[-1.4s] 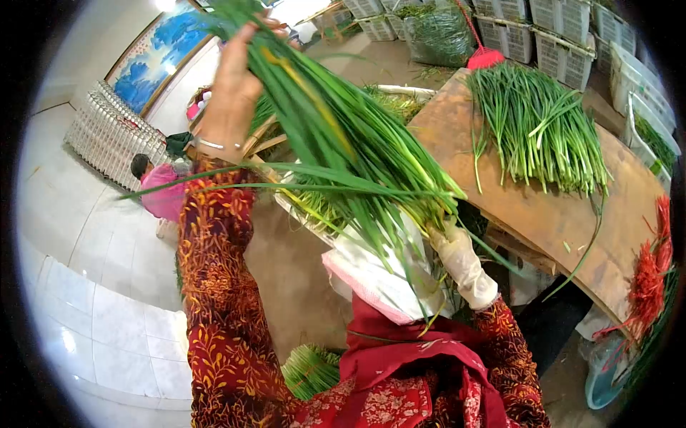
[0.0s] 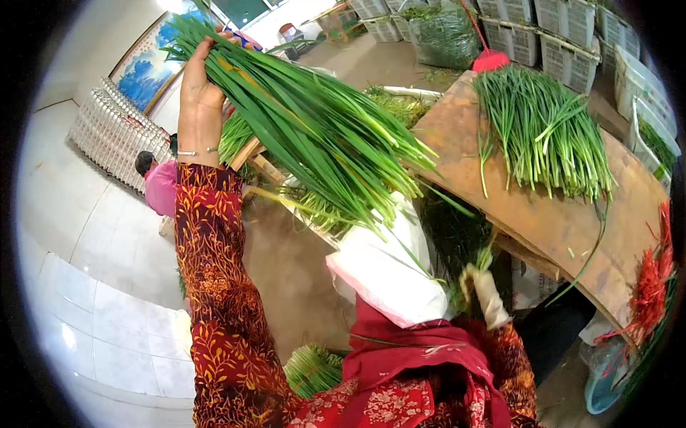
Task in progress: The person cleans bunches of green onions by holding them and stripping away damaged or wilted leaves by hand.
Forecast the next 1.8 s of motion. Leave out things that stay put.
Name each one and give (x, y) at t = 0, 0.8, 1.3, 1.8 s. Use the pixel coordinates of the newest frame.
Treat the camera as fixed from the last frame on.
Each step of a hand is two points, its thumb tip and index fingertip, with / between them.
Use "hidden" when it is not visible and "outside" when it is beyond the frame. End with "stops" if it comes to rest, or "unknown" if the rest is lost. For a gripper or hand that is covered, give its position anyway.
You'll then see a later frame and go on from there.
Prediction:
bunch of green onions: (311, 123) (355, 114) (324, 119) (304, 119)
handful of wilted leaves: (479, 263) (478, 188) (448, 181) (458, 208)
left hand: (213, 38)/(222, 29) (251, 41)/(261, 36) (259, 40)/(273, 37) (226, 41)/(237, 32)
right hand: (470, 265)/(462, 277) (485, 178)/(476, 160) (407, 180)/(403, 181) (431, 211)/(428, 218)

